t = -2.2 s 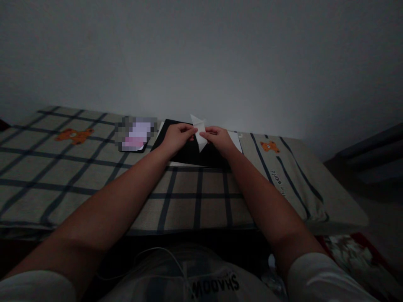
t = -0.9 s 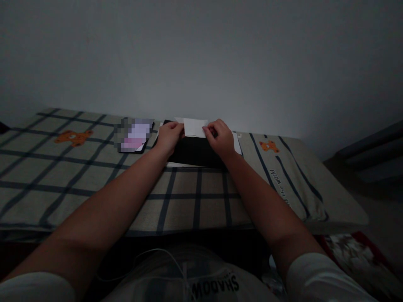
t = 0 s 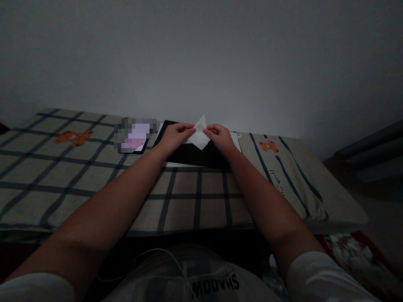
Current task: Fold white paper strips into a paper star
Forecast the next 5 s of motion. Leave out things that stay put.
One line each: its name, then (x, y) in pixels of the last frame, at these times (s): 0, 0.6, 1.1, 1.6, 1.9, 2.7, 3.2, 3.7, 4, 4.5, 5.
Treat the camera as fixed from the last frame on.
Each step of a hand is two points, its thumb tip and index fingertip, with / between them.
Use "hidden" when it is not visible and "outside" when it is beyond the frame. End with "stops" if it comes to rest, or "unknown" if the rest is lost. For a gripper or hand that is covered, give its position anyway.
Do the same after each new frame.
right hand: (204, 131)/(205, 132) (204, 140)/(200, 135) (203, 141)/(200, 138) (202, 142)/(199, 139) (203, 139)/(202, 140) (205, 138)/(202, 137) (206, 139)/(202, 134) (204, 138)/(202, 138) (205, 137)/(204, 138) (206, 134)/(205, 135) (207, 131)/(207, 134)

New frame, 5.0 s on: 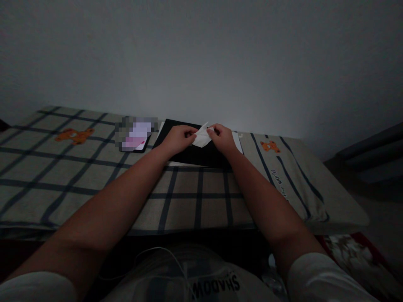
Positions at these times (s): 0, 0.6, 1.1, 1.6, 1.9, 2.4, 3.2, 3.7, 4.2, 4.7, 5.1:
folded white paper: (202, 136) (199, 138) (200, 140) (202, 141) (201, 142) (200, 142) (203, 139) (201, 139) (201, 143) stops
right hand: (208, 131)/(209, 133) (203, 138)/(198, 138) (203, 136)/(201, 136) (205, 136)/(203, 137) (203, 137)/(200, 137) (204, 136)/(202, 137) (204, 134)/(205, 132) (204, 135)/(203, 136) (204, 136)/(202, 137) (203, 138)/(202, 139) (202, 141)/(203, 141)

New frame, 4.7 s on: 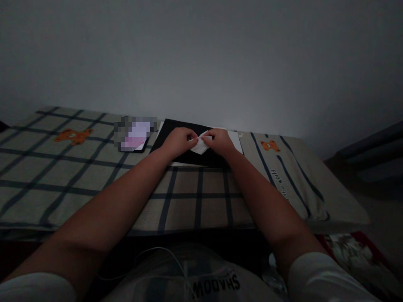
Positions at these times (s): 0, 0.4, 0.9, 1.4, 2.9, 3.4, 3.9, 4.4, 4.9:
folded white paper: (200, 144) (199, 145) (199, 145) (200, 142) (194, 129) (197, 131) (198, 129) stops
left hand: (197, 141)/(197, 141) (198, 139)/(197, 140) (197, 139)/(198, 142) (196, 139)/(195, 139) (188, 127)/(186, 127) (189, 129)/(194, 129) (194, 135)/(195, 127) (193, 135)/(195, 126) (193, 132)/(196, 122)
right hand: (203, 138)/(202, 139) (202, 141)/(202, 141) (204, 141)/(202, 139) (207, 136)/(206, 134) (202, 128)/(205, 130) (205, 130)/(205, 131) (208, 130)/(205, 131) (207, 132)/(205, 132) (205, 132)/(203, 126)

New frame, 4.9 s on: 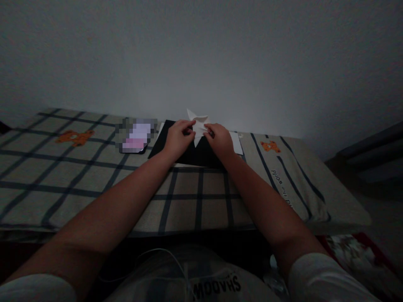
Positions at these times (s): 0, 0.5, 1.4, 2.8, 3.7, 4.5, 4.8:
right hand: (206, 133)/(204, 127) (207, 132)/(206, 132) (198, 138)/(196, 137) (198, 140)/(195, 140) (198, 142)/(191, 137) (198, 135)/(202, 136) (199, 137)/(205, 136)

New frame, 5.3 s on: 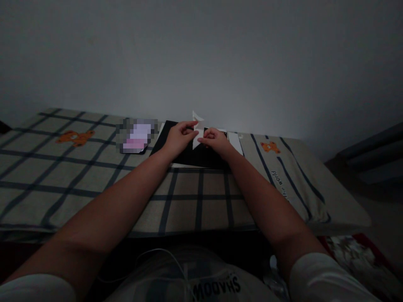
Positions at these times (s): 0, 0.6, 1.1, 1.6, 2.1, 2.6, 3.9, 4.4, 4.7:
folded white paper: (198, 130) (202, 138) (199, 140) (198, 141) (199, 143) (199, 144) (195, 145) stops
left hand: (199, 133)/(197, 123) (201, 143)/(203, 125) (199, 133)/(197, 123) (197, 131)/(195, 120) (197, 131)/(198, 134) (199, 134)/(198, 135) (197, 126)/(197, 130) (198, 132)/(196, 135) (199, 132)/(196, 133)
right hand: (198, 139)/(205, 138) (205, 129)/(206, 130) (204, 133)/(203, 134) (204, 132)/(204, 132) (204, 131)/(203, 134) (204, 132)/(203, 134) (200, 136)/(199, 136) (203, 134)/(202, 135) (203, 133)/(203, 136)

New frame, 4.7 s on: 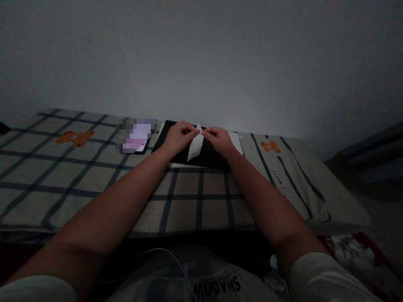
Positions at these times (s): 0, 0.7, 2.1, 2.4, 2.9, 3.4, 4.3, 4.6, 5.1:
folded white paper: (196, 143) (197, 138) (196, 137) (195, 135) (198, 127) (197, 127) (201, 136) (199, 132) (201, 137)
left hand: (199, 131)/(196, 133) (198, 133)/(194, 120) (195, 127)/(193, 128) (194, 126)/(192, 126) (198, 130)/(196, 129) (199, 131)/(195, 132) (200, 134)/(199, 134) (198, 133)/(197, 132) (200, 128)/(201, 135)

